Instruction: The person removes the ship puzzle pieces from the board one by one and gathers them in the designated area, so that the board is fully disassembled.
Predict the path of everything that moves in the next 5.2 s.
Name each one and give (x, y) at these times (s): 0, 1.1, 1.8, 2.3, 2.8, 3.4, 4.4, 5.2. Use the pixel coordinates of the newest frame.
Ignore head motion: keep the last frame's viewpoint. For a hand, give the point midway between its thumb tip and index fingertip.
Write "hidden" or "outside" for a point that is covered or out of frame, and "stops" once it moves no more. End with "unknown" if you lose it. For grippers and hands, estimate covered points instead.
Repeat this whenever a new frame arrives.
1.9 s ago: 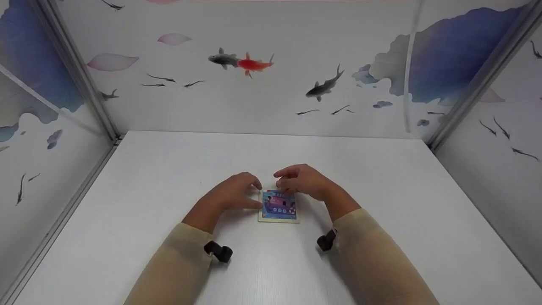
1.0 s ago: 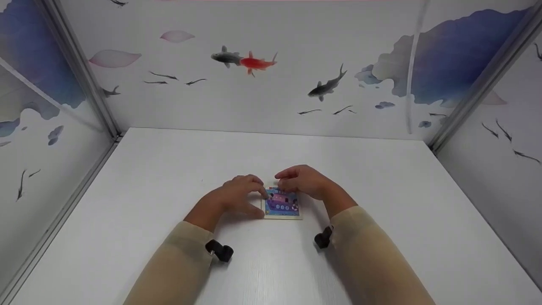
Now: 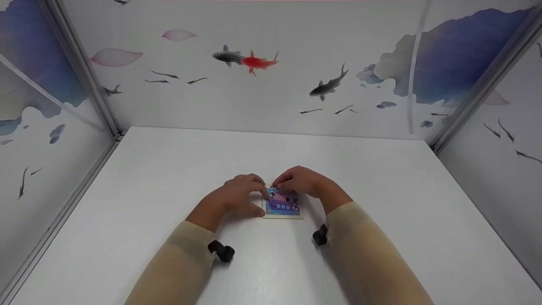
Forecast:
teal and pink corner puzzle piece: (273, 191) (280, 184) (308, 182) (316, 182) (316, 181) hidden hidden hidden
right hand: (281, 187) (288, 178) (315, 176) (322, 177) (323, 175) (307, 174) (290, 183) (287, 188)

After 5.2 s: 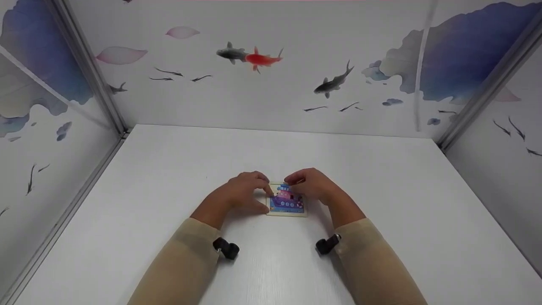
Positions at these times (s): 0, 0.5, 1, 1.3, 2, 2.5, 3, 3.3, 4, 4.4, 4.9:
blue puzzle piece with white windows: (285, 188) (285, 188) (286, 187) (285, 187) (310, 172) (336, 172) (345, 178) stops
right hand: (291, 185) (291, 186) (292, 185) (292, 185) (315, 170) (344, 170) (353, 175) (351, 175) (356, 173) (356, 173) (346, 167)

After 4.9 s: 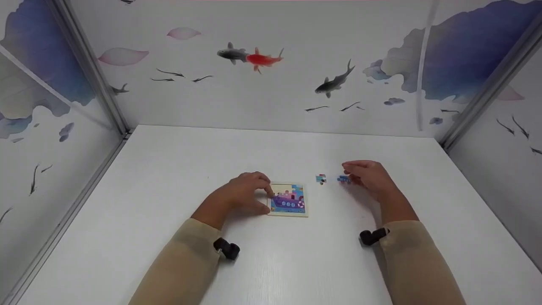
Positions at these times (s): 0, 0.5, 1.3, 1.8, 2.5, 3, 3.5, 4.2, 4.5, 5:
light blue corner puzzle piece: (297, 189) (297, 189) (297, 188) (298, 191) (298, 190) (298, 188) (300, 183) (350, 169) (369, 170) (369, 180)
right hand: (347, 167) (317, 177) (298, 186) (299, 194) (299, 192) (303, 184) (305, 179) (354, 165) (374, 167) (375, 175)

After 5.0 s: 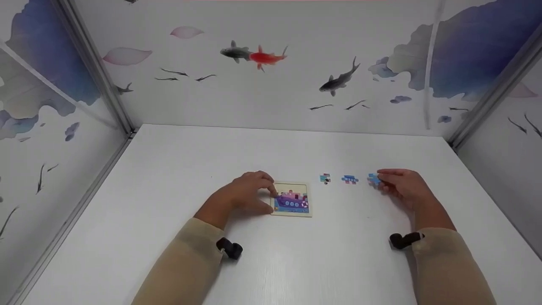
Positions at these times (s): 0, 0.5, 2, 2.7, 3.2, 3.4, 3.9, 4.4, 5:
right hand: (381, 174) (382, 175) (384, 167) (331, 167) (295, 167) (290, 170) (291, 182) (290, 190) (290, 191)

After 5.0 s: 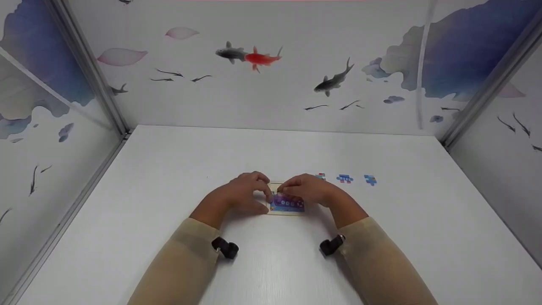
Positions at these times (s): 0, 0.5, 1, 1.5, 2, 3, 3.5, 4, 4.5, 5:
purple ship bow puzzle piece: (278, 197) (278, 195) (279, 193) (287, 188) (306, 188) (325, 195) stops
right hand: (286, 191) (286, 193) (288, 188) (296, 182) (314, 184) (335, 190) (333, 189) (312, 187) (295, 176) (294, 188)

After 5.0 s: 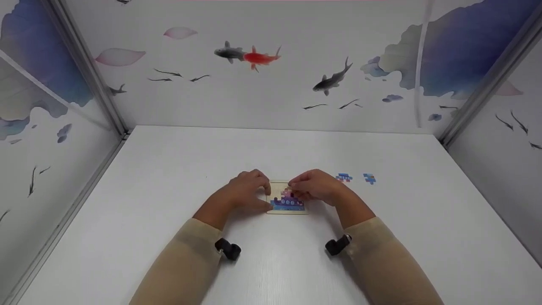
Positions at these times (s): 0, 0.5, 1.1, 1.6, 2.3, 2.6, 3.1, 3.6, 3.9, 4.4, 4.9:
pink ship cabin puzzle piece: (287, 196) (287, 196) (287, 194) (288, 193) (293, 191) (310, 187) (346, 192) (350, 194) (350, 194) (348, 195) hidden
right hand: (294, 187) (291, 192) (293, 190) (293, 189) (299, 186) (315, 181) (351, 185) (353, 186) (353, 187) (349, 184) (319, 186)

